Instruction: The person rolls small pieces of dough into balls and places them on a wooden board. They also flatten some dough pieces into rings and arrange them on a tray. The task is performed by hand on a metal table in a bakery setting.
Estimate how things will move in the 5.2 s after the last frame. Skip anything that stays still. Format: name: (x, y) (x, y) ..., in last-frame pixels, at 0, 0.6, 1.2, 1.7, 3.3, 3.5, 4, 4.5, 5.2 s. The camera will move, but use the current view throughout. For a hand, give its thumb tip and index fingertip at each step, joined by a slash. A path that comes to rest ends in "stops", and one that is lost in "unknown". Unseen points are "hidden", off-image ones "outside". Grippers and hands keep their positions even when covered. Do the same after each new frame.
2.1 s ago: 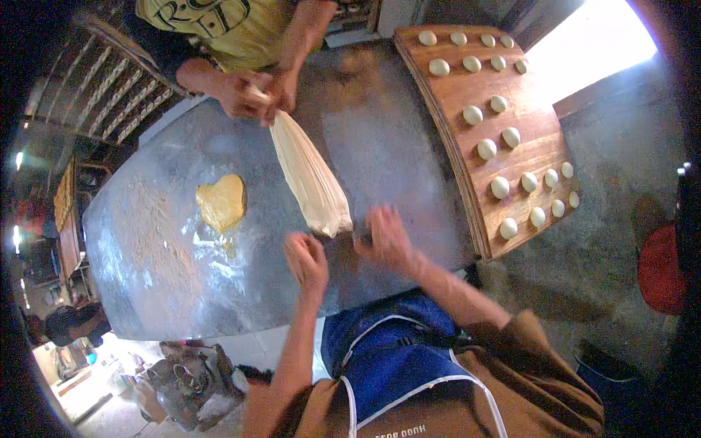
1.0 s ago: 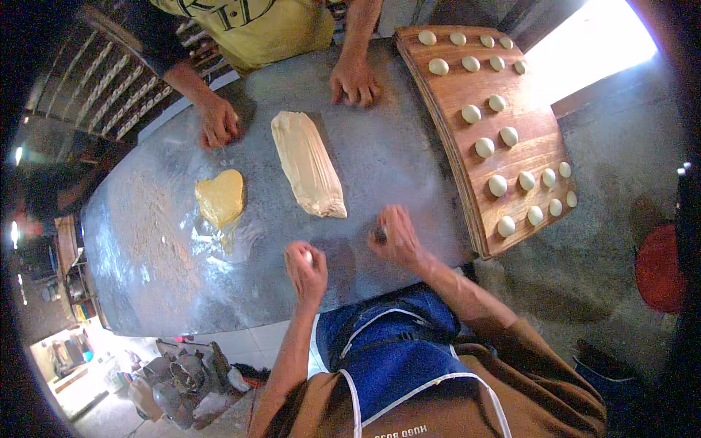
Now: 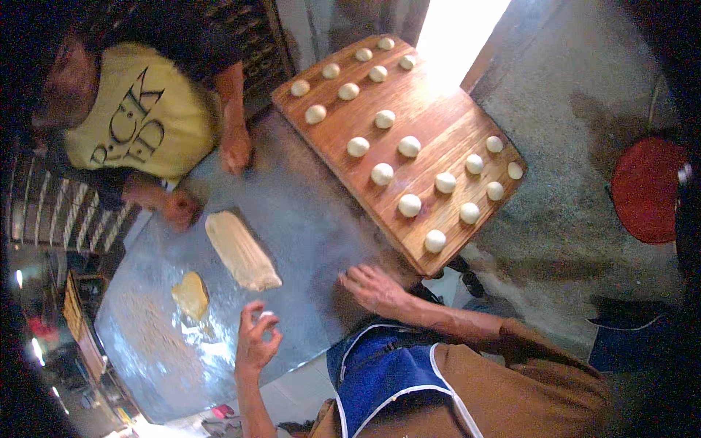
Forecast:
large dough slab: (241, 251) (241, 251) (240, 247) (249, 253) (247, 268) stops
small dough ball: (266, 318) (428, 105) (428, 105) (428, 105) (428, 105) (428, 105) hidden hidden hidden
small dough ball: (401, 209) (453, 121) (451, 129) (451, 129) (451, 129) (451, 129) hidden hidden hidden
left hand: (276, 328)/(276, 317) (420, 120)/(417, 89) (283, 274)/(258, 276) (275, 317)/(281, 313) (279, 315)/(265, 316) (276, 309)/(266, 312) (284, 311)/(272, 310) (272, 319)/(265, 323) (279, 341)/(281, 329)
right hand: (356, 295)/(350, 282) (449, 128)/(477, 97) (355, 283)/(352, 251) (279, 293)/(289, 294) (324, 301)/(323, 273) (320, 296)/(320, 273) (333, 288)/(336, 274) (334, 277)/(337, 266) (354, 293)/(352, 278)

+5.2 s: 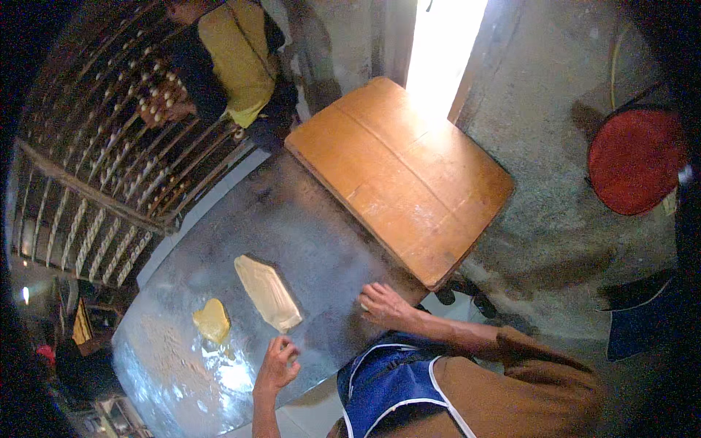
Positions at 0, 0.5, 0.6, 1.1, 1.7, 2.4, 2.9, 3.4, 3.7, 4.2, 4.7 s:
large dough slab: (268, 293) (268, 293) (268, 293) (268, 293) (271, 289) (275, 307) (268, 292) stops
small dough ball: hidden (456, 260) (430, 254) stops
small dough ball: hidden hidden hidden hidden hidden hidden (282, 352) (301, 353) (278, 340) (291, 367) (290, 363)
small dough ball: hidden hidden hidden hidden hidden (270, 344) (344, 318) (354, 316) (359, 315) (368, 313) (367, 306)
left hand: (298, 359)/(300, 348) (409, 247)/(385, 221) (391, 273)/(362, 252) (288, 323)/(268, 313) (289, 315)/(304, 313) (325, 356)/(324, 354) (274, 343)/(260, 340) (294, 346)/(286, 350) (283, 340)/(275, 344) (290, 350)/(283, 353) (298, 363)/(282, 353)
right hand: (367, 313)/(364, 299) (442, 265)/(462, 236) (431, 266)/(455, 230) (365, 324)/(362, 302) (305, 323)/(312, 316) (269, 352)/(265, 348) (339, 309)/(337, 290) (339, 319)/(338, 301) (342, 309)/(343, 294) (352, 306)/(353, 297) (368, 309)/(365, 299)

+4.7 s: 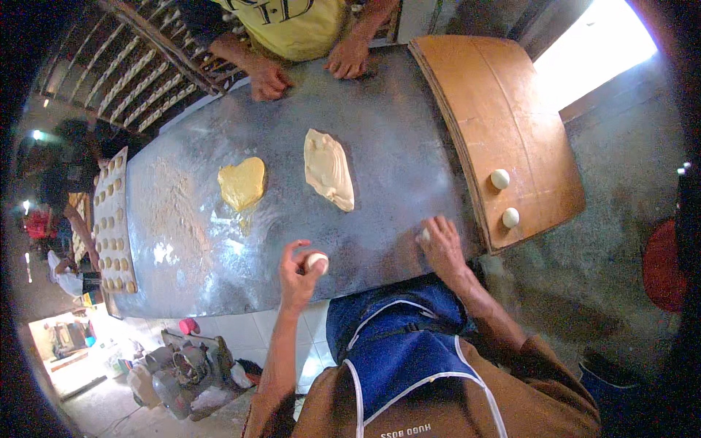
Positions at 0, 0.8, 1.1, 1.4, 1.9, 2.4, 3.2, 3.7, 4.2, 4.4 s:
small dough ball: (317, 263) (314, 271) (332, 260) (330, 238) (298, 249) (308, 267) (533, 172) (520, 179) (531, 165) (531, 165)
small dough ball: (424, 235) (413, 252) (419, 245) (424, 240) (431, 232) (421, 242) (538, 210) stops
left hand: (325, 266)/(311, 248) (320, 252)/(313, 246) (332, 241)/(322, 241) (327, 234)/(316, 234) (312, 243)/(305, 244) (316, 270)/(321, 254) (476, 180)/(463, 144) (346, 271)/(327, 261) (356, 201)/(336, 190) (345, 188)/(335, 181)
right hand: (423, 239)/(425, 227) (410, 256)/(411, 243) (390, 249)/(395, 229) (391, 231)/(398, 215) (411, 229)/(415, 219) (425, 246)/(430, 231) (530, 199)/(552, 179) (518, 185)/(523, 166) (530, 177)/(551, 154) (434, 201)/(437, 195)

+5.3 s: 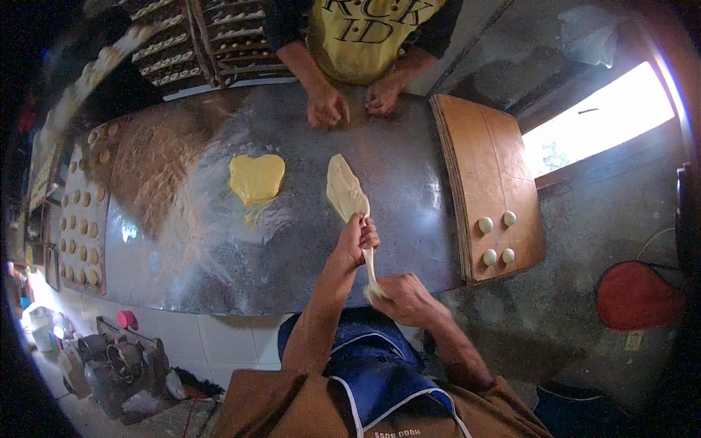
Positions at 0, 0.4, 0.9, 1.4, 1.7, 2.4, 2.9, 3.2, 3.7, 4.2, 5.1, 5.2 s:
small dough ball: hidden hidden hidden (316, 285) (310, 280) (298, 267) (291, 259) (296, 270) (292, 268) (338, 292) (299, 272) (296, 276)
small dough ball: hidden (319, 221) (357, 256) (409, 273) (404, 267) (392, 254) (420, 252) (420, 262) (427, 261) (433, 260) stops
left hand: (362, 214)/(366, 221) (358, 245)/(355, 250) (339, 266)/(352, 242) (310, 266)/(309, 244) (307, 240)/(292, 235) (312, 251)/(302, 251) (307, 253)/(303, 251) (305, 256)/(301, 254) (297, 262)/(291, 256) (341, 292)/(333, 277) (308, 278)/(304, 272) (305, 275)/(300, 270)
right hand: (369, 295)/(377, 291) (319, 231)/(316, 220) (360, 248)/(356, 240) (400, 282)/(404, 264) (375, 259)/(387, 245) (387, 257)/(397, 243) (396, 254)/(406, 242) (398, 259)/(407, 248) (412, 253)/(421, 244) (353, 300)/(351, 282) (334, 201)/(343, 186) (348, 228)/(355, 207)

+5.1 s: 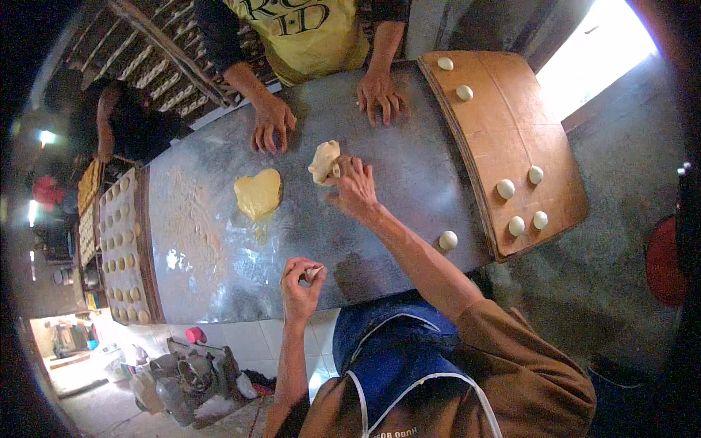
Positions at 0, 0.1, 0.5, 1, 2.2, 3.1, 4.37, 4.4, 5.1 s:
large dough slab: (324, 162) (324, 162) (324, 162) (324, 162) (324, 162) (324, 162) (382, 190) (382, 184) (369, 179)
small dough ball: (311, 274) (309, 277) (330, 257) (315, 272) (544, 174) (556, 184) stops
small dough ball: (447, 240) (447, 240) (423, 238) (435, 251) (528, 249) (565, 216) stops
left hand: (320, 278)/(315, 273) (318, 275)/(312, 271) (331, 246)/(318, 248) (327, 253)/(318, 252) (531, 190)/(553, 171) (348, 218)/(322, 202) (363, 238)/(358, 225) (363, 230)/(354, 220) (374, 196)/(384, 205)
right hand: (332, 199)/(338, 181) (350, 222)/(353, 201) (421, 239)/(433, 233) (419, 242)/(426, 233) (530, 255)/(540, 237) (530, 189)/(534, 170) (384, 235)/(383, 236) (387, 227)/(384, 233) (355, 202)/(350, 196)

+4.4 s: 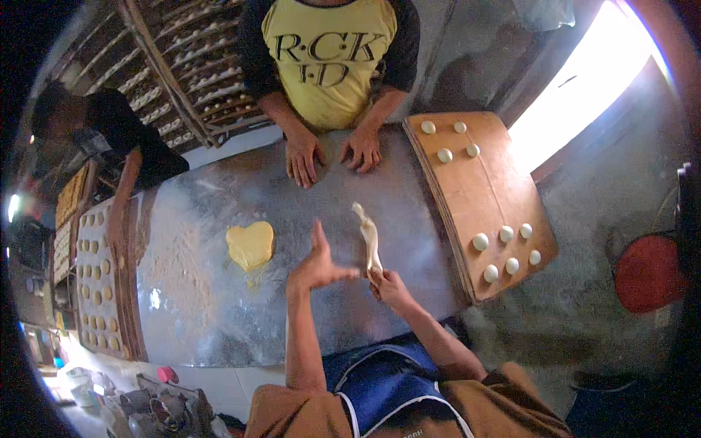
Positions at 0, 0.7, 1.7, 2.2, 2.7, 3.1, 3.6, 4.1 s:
large dough slab: (369, 238) (357, 233) (356, 266) hidden hidden hidden hidden hidden
small dough ball: hidden hidden hidden (318, 293) (335, 298) (333, 311) (304, 293) (300, 311)
small dough ball: hidden (342, 244) (393, 273) (413, 283) (404, 293) (397, 302) (413, 294) (429, 287)
left hand: (353, 280)/(343, 271) (360, 248)/(369, 257) (343, 296)/(331, 296) (329, 290)/(320, 291) (331, 292)/(323, 291) (333, 295)/(325, 296) (309, 296)/(304, 296) (309, 318)/(297, 300)
right hand: (373, 276)/(369, 282) (349, 255)/(343, 249) (386, 305)/(391, 289) (394, 292)/(401, 275) (388, 280)/(397, 268) (391, 289)/(398, 278) (404, 278)/(410, 268) (418, 286)/(423, 279)

